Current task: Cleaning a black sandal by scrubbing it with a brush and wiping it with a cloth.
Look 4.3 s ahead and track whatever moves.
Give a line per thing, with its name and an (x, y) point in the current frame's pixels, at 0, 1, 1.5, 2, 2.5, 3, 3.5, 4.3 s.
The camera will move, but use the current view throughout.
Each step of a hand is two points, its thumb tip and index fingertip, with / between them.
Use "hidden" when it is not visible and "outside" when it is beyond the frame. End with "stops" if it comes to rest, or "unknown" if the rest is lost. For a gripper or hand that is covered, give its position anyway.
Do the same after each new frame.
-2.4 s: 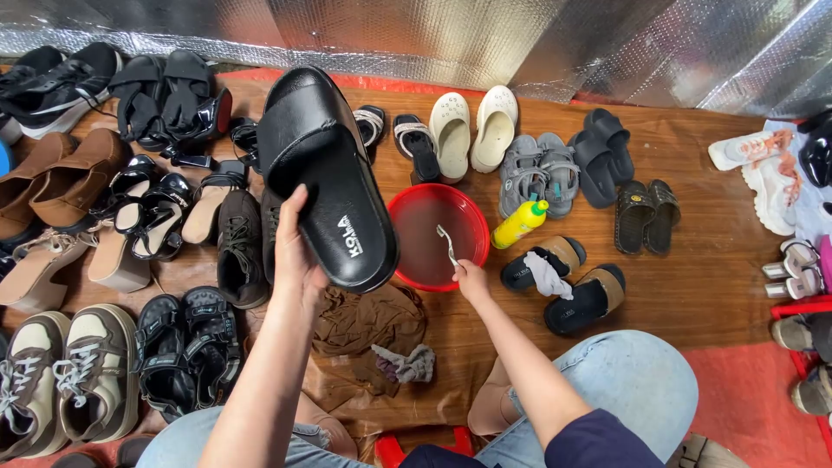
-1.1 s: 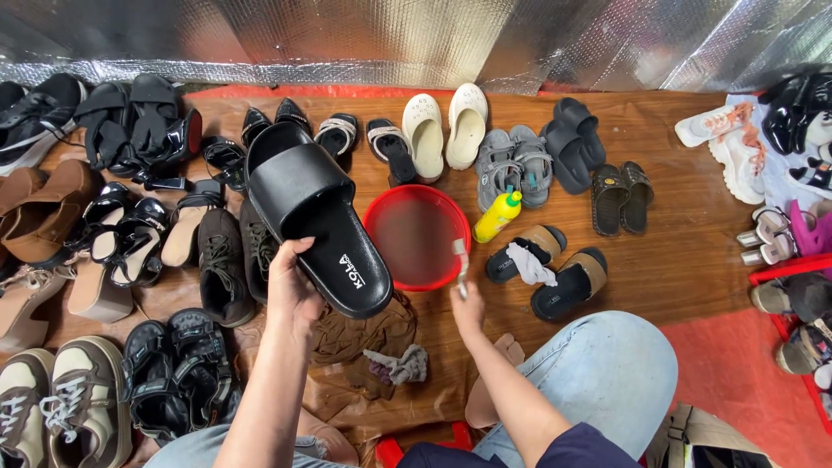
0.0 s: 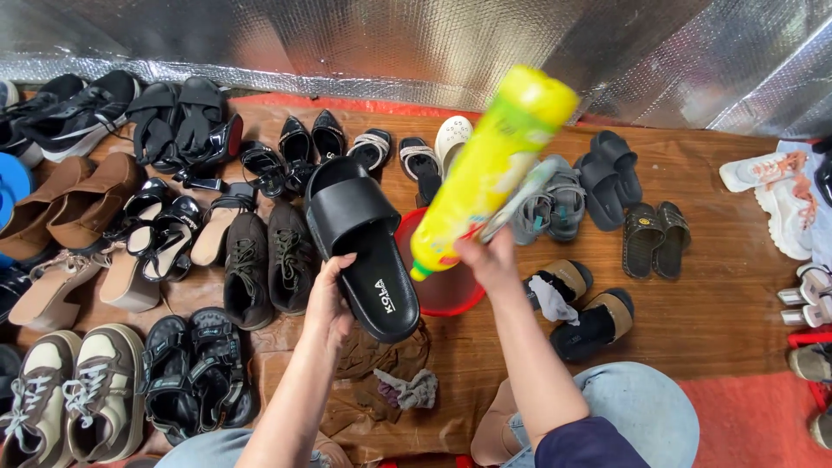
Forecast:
white toothbrush: (494, 226) (522, 264) (530, 276) (417, 251) (422, 253) (393, 313) (420, 258) (419, 274)
yellow soap bottle: (491, 169) (521, 238) (520, 254) stops
left hand: (353, 260)/(342, 245) (346, 258)/(344, 259) (349, 255)/(345, 247) (353, 267)/(336, 238) (358, 275)/(344, 241) (342, 256)/(342, 242) (317, 241)/(333, 236) (303, 241)/(332, 228)
right hand: (450, 242)/(463, 197) (540, 238)/(513, 247) (550, 263)/(525, 269) (445, 267)/(442, 269) (440, 275)/(439, 269) (418, 312)/(413, 310) (438, 271)/(439, 276) (439, 282)/(446, 285)

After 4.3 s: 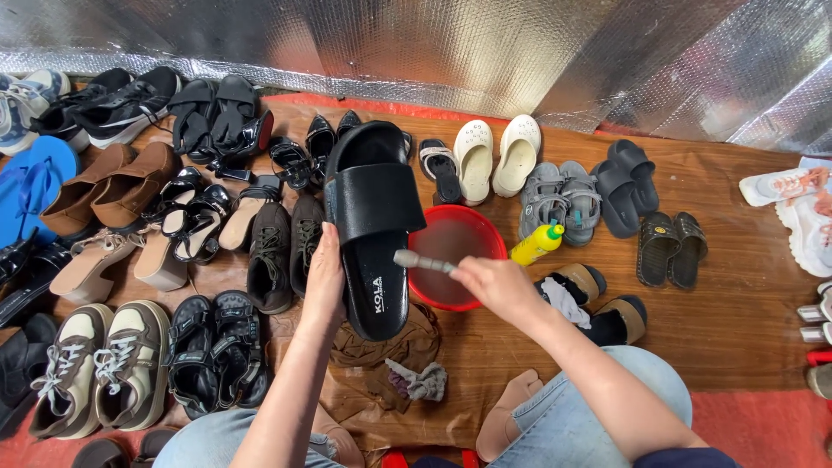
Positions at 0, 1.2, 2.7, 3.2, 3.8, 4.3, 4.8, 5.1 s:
black KOLA slide sandal: (372, 229) (352, 215) (413, 257) (420, 248) (423, 260) (423, 257) (425, 272) (412, 262)
white toothbrush: (435, 265) (428, 304) (464, 227) (429, 269) (493, 199) (495, 201) (488, 216) (494, 215)
left hand: (327, 225)/(354, 216) (302, 228)/(334, 213) (419, 280)/(400, 237) (406, 285)/(397, 236) (405, 289)/(400, 241) (406, 284)/(400, 239) (406, 288)/(411, 255) (392, 271)/(392, 242)
right hand: (455, 273)/(461, 278) (448, 306)/(460, 305) (485, 237)/(490, 254) (453, 275)/(464, 280) (507, 221)/(503, 239) (507, 226)/(492, 247) (510, 222)/(512, 227) (512, 224)/(515, 234)

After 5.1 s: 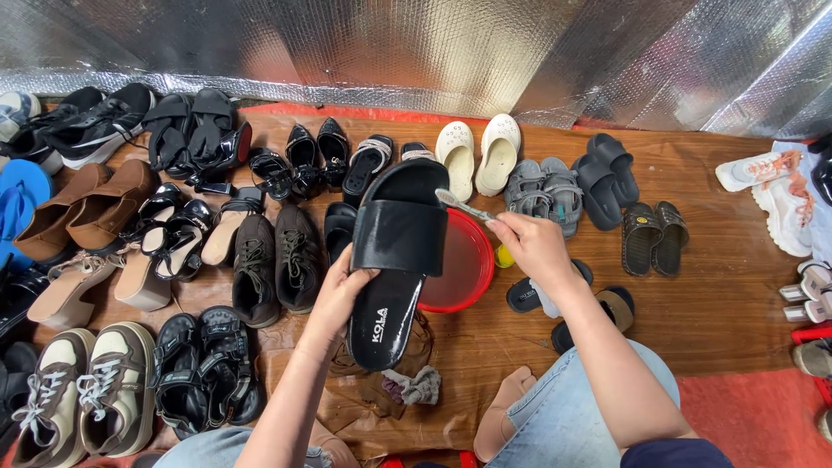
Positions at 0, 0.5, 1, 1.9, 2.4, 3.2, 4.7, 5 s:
black KOLA slide sandal: (395, 263) (377, 253) (365, 250) (372, 231) (375, 234) (372, 241) (369, 225) (360, 223)
white toothbrush: (473, 212) (461, 227) (427, 266) (432, 225) (415, 254) (414, 260) (408, 260) (417, 291)
left hand: (375, 272)/(374, 244) (353, 262)/(355, 265) (346, 248)/(357, 262) (380, 259)/(357, 234) (383, 264)/(354, 227) (366, 258)/(345, 233) (356, 243)/(334, 213) (367, 248)/(333, 209)
right hand: (491, 220)/(495, 230) (478, 236)/(474, 251) (441, 269)/(443, 285) (454, 247)/(443, 257) (435, 265)/(435, 273) (440, 272)/(443, 262) (436, 281)/(437, 270) (451, 298)/(446, 287)

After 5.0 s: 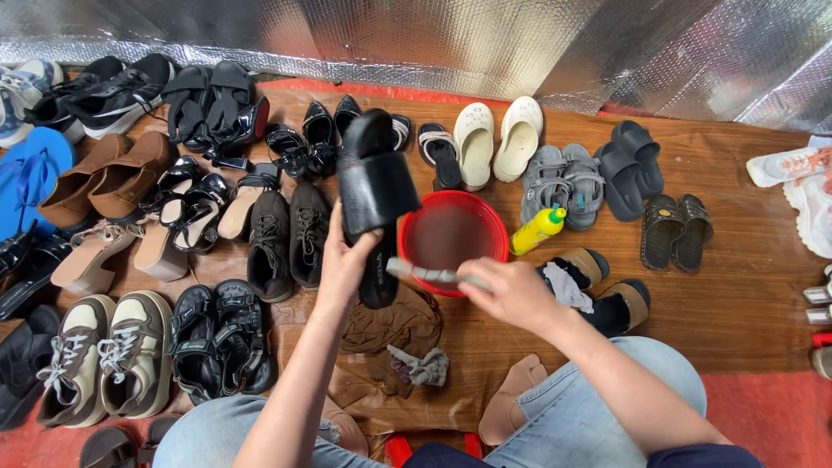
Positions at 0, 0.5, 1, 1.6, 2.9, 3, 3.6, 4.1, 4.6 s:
black KOLA slide sandal: (376, 205) (422, 229) (428, 251) (384, 210) (345, 201) (349, 202) (349, 194) (383, 210) (407, 223)
white toothbrush: (433, 274) (483, 184) (508, 213) (495, 197) (448, 345) (458, 355) stops
grey and purple cloth: (419, 367) (419, 367) (419, 367) (419, 367) (419, 367) (419, 367) (428, 295) (406, 266) (406, 246)
left hand: (382, 231)/(349, 190) (410, 263)/(401, 206) (396, 270)/(404, 221) (368, 225)/(354, 195) (318, 211)/(339, 203) (324, 214)/(343, 206) (338, 217)/(329, 203) (352, 230)/(360, 207) (376, 243)/(373, 225)
right hand: (465, 284)/(461, 273) (497, 207)/(495, 193) (510, 214)/(508, 208) (508, 216)/(503, 207) (454, 355)/(458, 330) (432, 369)/(438, 346) (437, 309)/(439, 314) (391, 326)/(398, 275) (375, 283)/(394, 238)

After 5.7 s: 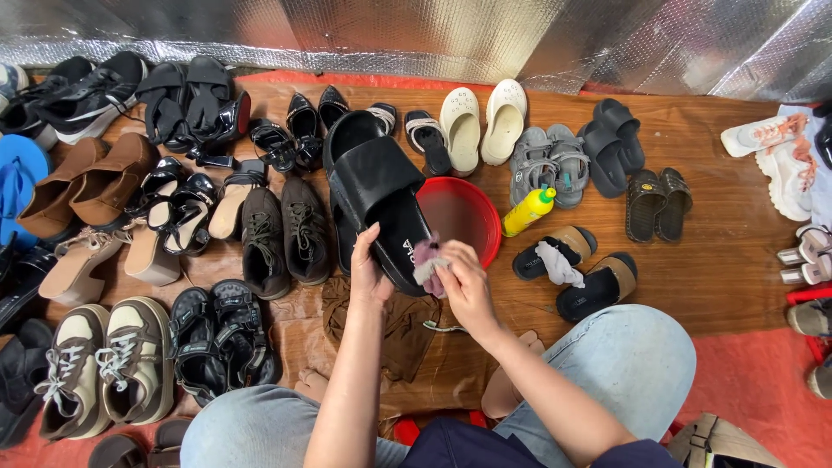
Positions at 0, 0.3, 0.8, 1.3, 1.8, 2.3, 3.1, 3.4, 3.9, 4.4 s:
black KOLA slide sandal: (380, 202) (397, 192) (393, 207) (415, 223) (447, 239) (446, 241) (441, 240) (440, 244) (465, 251) (467, 253)
grey and purple cloth: (429, 266) (398, 235) (433, 279) (462, 258) (494, 173) (517, 164) (432, 224) (473, 168) (510, 174) (518, 176)
left hand: (373, 230)/(379, 220) (386, 223)/(375, 199) (358, 227)/(380, 219) (402, 244)/(388, 217) (429, 251)/(410, 209) (433, 255)/(419, 208) (428, 265)/(417, 254) (423, 259)/(421, 225) (443, 259)/(444, 232) (437, 253)/(438, 240)
right hand: (436, 265)/(430, 258) (399, 240)/(398, 223) (451, 290)/(437, 276) (459, 259)/(460, 236) (497, 194)/(484, 181) (530, 166)/(531, 149) (432, 258)/(421, 237) (517, 174)/(512, 172) (514, 173)/(517, 160) (533, 175)/(528, 164)

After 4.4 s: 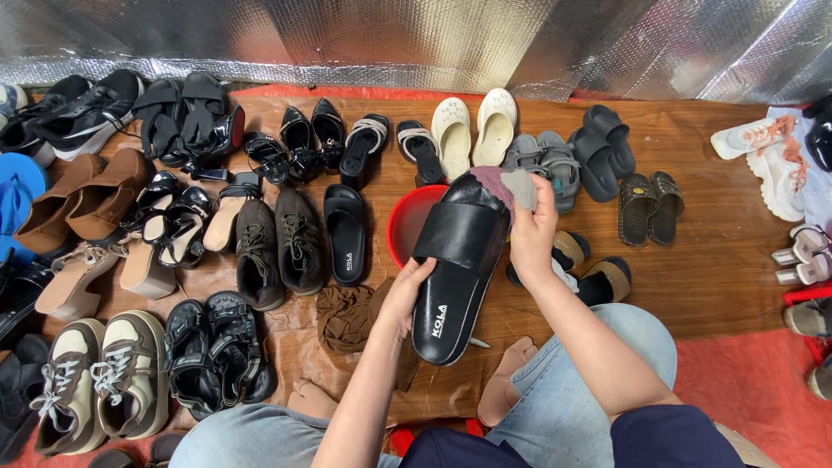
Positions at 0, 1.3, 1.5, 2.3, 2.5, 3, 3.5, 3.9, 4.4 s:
black KOLA slide sandal: (459, 264) (416, 238) (418, 232) (434, 263) (429, 259) (450, 277) (443, 279) (451, 271) (446, 276)
grey and purple cloth: (504, 187) (408, 311) (410, 298) (433, 237) (455, 214) (470, 180) (466, 190) (494, 189) (478, 209)
left hand: (428, 264)/(430, 251) (410, 257)/(403, 240) (369, 243)/(394, 243) (408, 263)/(429, 264) (393, 260)/(422, 266) (441, 268)/(448, 284) (420, 270)/(435, 278) (443, 292)/(441, 264) (448, 302)/(435, 261)
right hand: (518, 186)/(513, 176) (403, 321)/(393, 321) (410, 306)/(398, 309) (436, 237)/(427, 227) (473, 214)/(467, 206) (483, 187)/(476, 175) (460, 212)/(458, 186) (492, 192)/(497, 173) (474, 205)/(469, 203)

